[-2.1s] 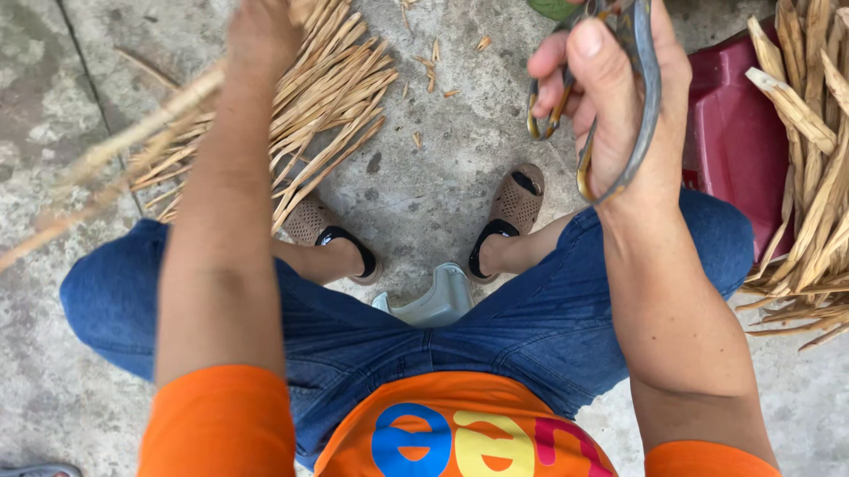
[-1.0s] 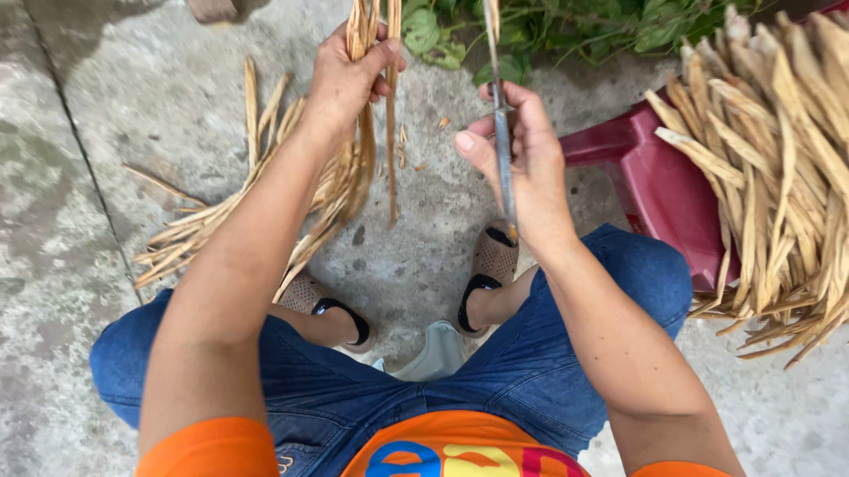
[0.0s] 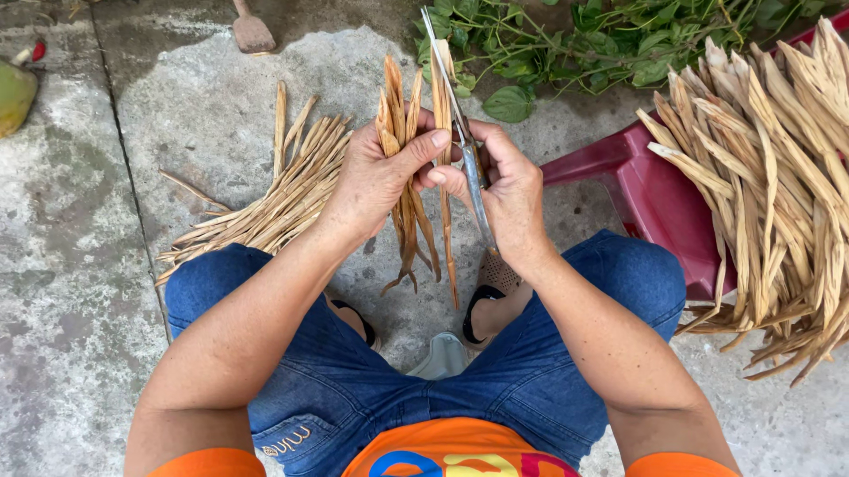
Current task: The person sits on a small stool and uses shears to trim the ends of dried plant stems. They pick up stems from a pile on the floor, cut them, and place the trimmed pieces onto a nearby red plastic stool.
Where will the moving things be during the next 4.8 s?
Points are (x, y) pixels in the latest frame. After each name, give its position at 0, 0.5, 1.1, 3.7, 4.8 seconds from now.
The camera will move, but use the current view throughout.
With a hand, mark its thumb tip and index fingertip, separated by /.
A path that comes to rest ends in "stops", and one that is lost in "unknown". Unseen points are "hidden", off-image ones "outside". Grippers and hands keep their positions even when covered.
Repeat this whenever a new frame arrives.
metal shears: (464, 135) (459, 135) (457, 120) (542, 109) (417, 113)
bunch of dried stems: (413, 166) (407, 168) (383, 150) hidden hidden
left hand: (438, 136)/(442, 132) (434, 143)/(435, 139) (394, 112)/(400, 98) (290, 158)/(281, 165) (344, 178)/(340, 191)
right hand: (433, 174)/(453, 124) (426, 175)/(449, 130) (422, 170)/(441, 118) (508, 126)/(520, 63) (435, 146)/(423, 100)

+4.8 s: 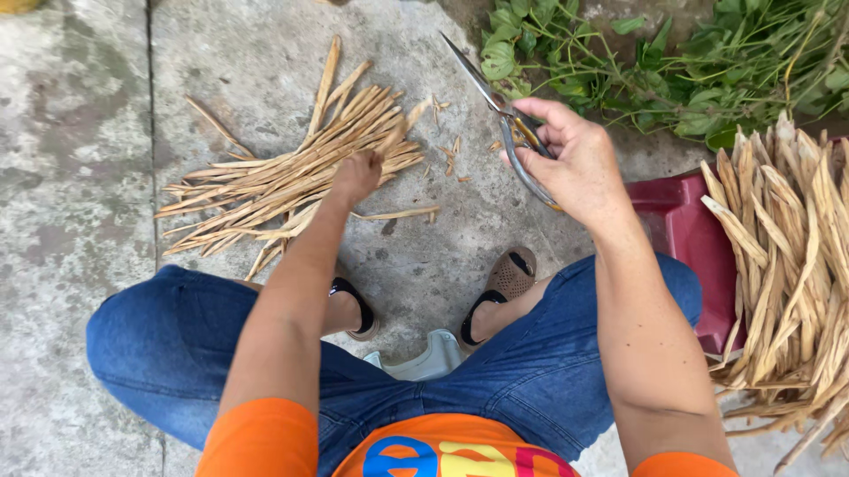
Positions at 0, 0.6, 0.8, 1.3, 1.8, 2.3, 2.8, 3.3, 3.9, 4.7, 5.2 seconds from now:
metal shears: (505, 115) (577, 95) (586, 94) (539, 104) (544, 107) (554, 104) (543, 110) (548, 116) (539, 119) (458, 143) (444, 142)
bunch of three dried stems: (361, 170) (448, 175) (469, 184) (462, 156) (456, 166) (485, 181) (465, 176) (459, 168) (440, 157) (395, 145) (379, 145)
left hand: (381, 155)/(373, 167) (472, 177)/(483, 168) (484, 175)/(493, 162) (491, 150)/(485, 132) (481, 150)/(484, 125) (509, 191)/(499, 165) (473, 141)/(482, 151) (488, 165)/(484, 156) (475, 157)/(468, 146) (430, 129)/(430, 129) (415, 127)/(413, 125)
right hand: (514, 154)/(516, 104) (544, 121)/(563, 77) (541, 127)/(561, 89) (500, 144)/(522, 96) (510, 133)/(537, 93) (507, 132)/(547, 90) (498, 149)/(529, 97) (504, 152)/(535, 102) (493, 152)/(526, 99) (430, 193)/(470, 129) (418, 189)/(447, 130)

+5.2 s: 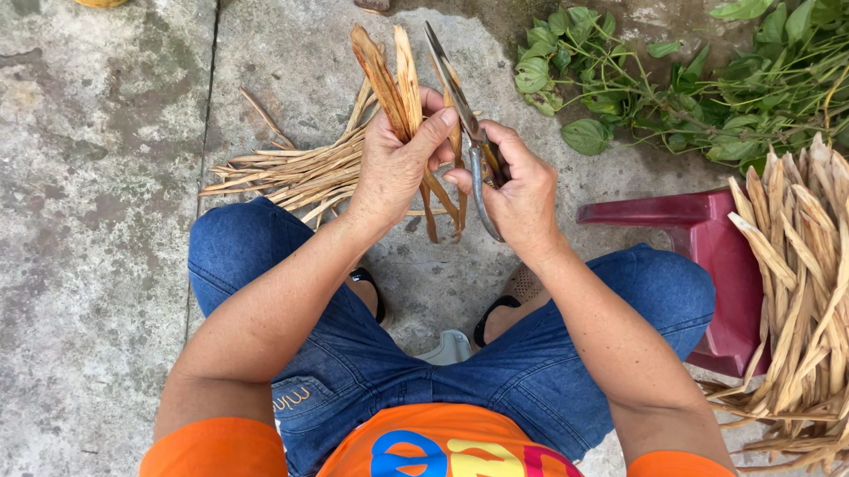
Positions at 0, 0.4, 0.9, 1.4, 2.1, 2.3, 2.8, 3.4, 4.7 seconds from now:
metal shears: (475, 133) (476, 132) (518, 117) (510, 116) (559, 98) (561, 93) (512, 130) (491, 139) (488, 139)
bunch of three dried stems: (415, 130) (410, 136) (426, 151) (457, 173) (458, 175) (447, 164) (432, 153) (440, 154) (441, 157)
left hand: (449, 115)/(448, 114) (439, 118)/(437, 119) (451, 133)/(457, 116) (484, 170)/(480, 165) (453, 114)/(469, 136) (471, 138)/(467, 136) (458, 116)/(453, 113) (447, 117)/(452, 114) (468, 131)/(464, 126)
right hand: (447, 175)/(478, 122) (446, 178)/(481, 123) (470, 149)/(502, 101) (465, 151)/(507, 96) (508, 136)/(524, 83) (503, 135)/(527, 86) (470, 162)/(513, 103) (453, 178)/(499, 116) (454, 175)/(483, 133)

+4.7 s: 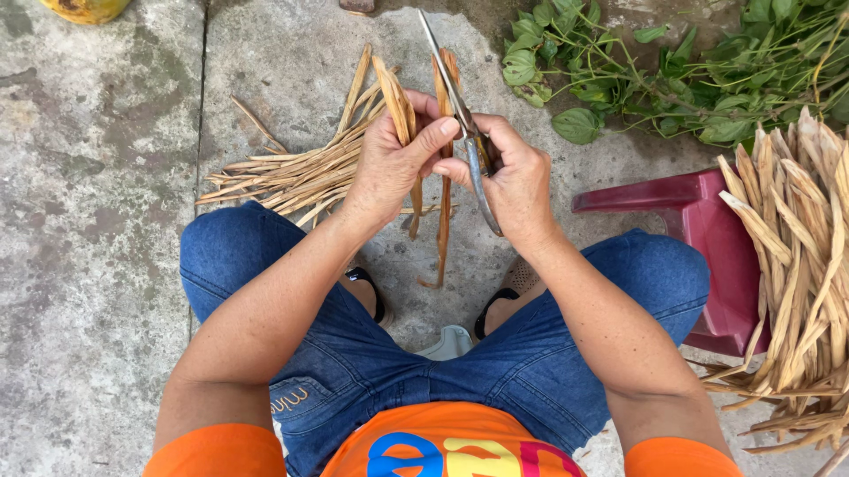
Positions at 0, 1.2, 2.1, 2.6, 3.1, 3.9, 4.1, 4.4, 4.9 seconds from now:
metal shears: (468, 127) (463, 130) (478, 127) (668, 169) (680, 169) (651, 99) (655, 100) (607, 99) (563, 102)
bunch of three dried stems: hidden hidden hidden hidden hidden (375, 191) (377, 173) (424, 120) (465, 179)
left hand: (447, 120)/(443, 116) (431, 110)/(435, 110) (442, 120)/(442, 123) unknown
right hand: (436, 165)/(464, 122) (426, 175)/(468, 115) (443, 167)/(474, 120) (668, 137)/(651, 147) (700, 144)/(679, 141) (632, 107)/(620, 103) (629, 111)/(623, 99) (565, 116)/(591, 77) (516, 132)/(545, 77)

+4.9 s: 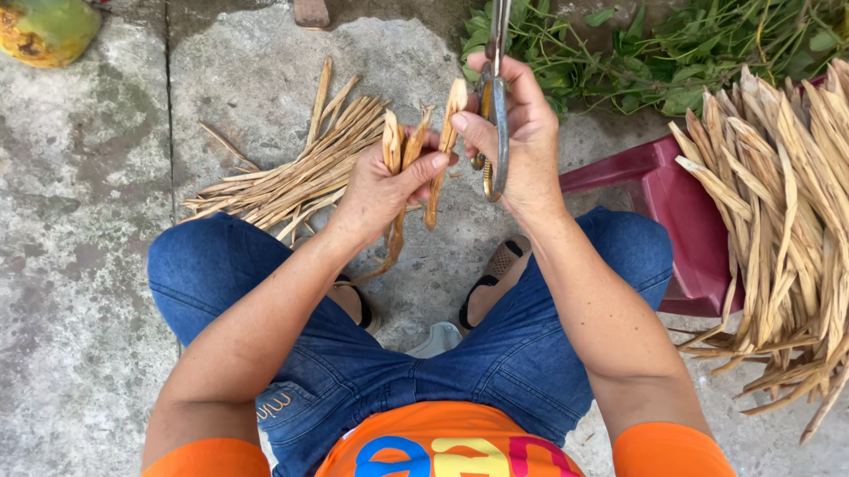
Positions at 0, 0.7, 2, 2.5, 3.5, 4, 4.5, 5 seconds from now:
metal shears: (495, 82) (430, 110) (447, 101) (419, 118) (421, 120) (508, 118) (545, 100) (538, 73)
bunch of three dried stems: (414, 170) (378, 143) (371, 149) (370, 150) (369, 152) hidden hidden hidden
left hand: (438, 160)/(440, 151) (394, 111)/(395, 104) (391, 117)/(391, 114) stops
right hand: (453, 116)/(475, 60) (407, 165)/(435, 92) (408, 153)/(447, 90) (394, 172)/(424, 101) (394, 167)/(423, 112) (484, 96)/(484, 98) (547, 92)/(532, 97) (528, 78)/(520, 89)

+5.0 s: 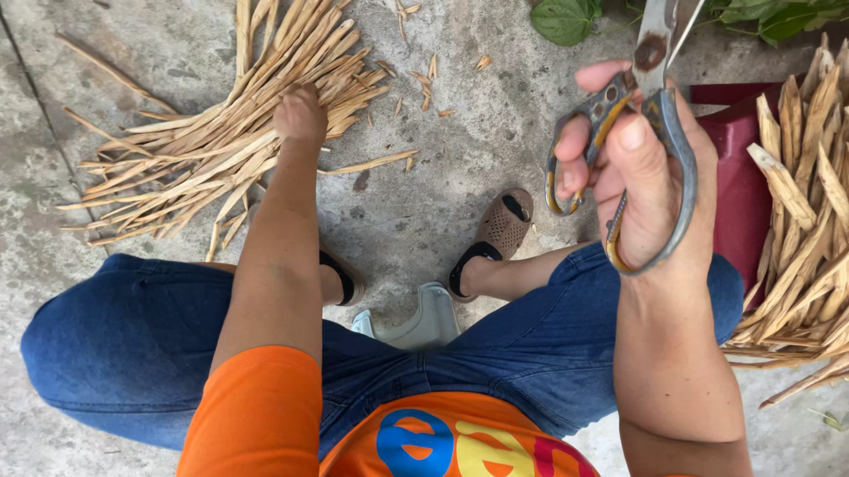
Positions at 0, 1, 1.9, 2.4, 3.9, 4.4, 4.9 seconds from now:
metal shears: (641, 95) (647, 70) (565, 110) (556, 129) (478, 136) (465, 156) (465, 141)
bunch of several dried stems: (295, 126) (357, 93) (402, 209) (394, 196) (379, 193) stops
left hand: (329, 105)/(308, 96) (384, 105)/(382, 86) (431, 175)/(424, 149) (425, 181)/(413, 149) (408, 179)/(399, 150) (412, 185)/(405, 132) (392, 173)/(400, 117)
right hand: (634, 131)/(593, 92) (562, 102)/(597, 25) (479, 183)/(503, 93) (476, 189)/(510, 91) (426, 194)/(443, 129) (412, 212)/(428, 155) (414, 196)/(432, 134)

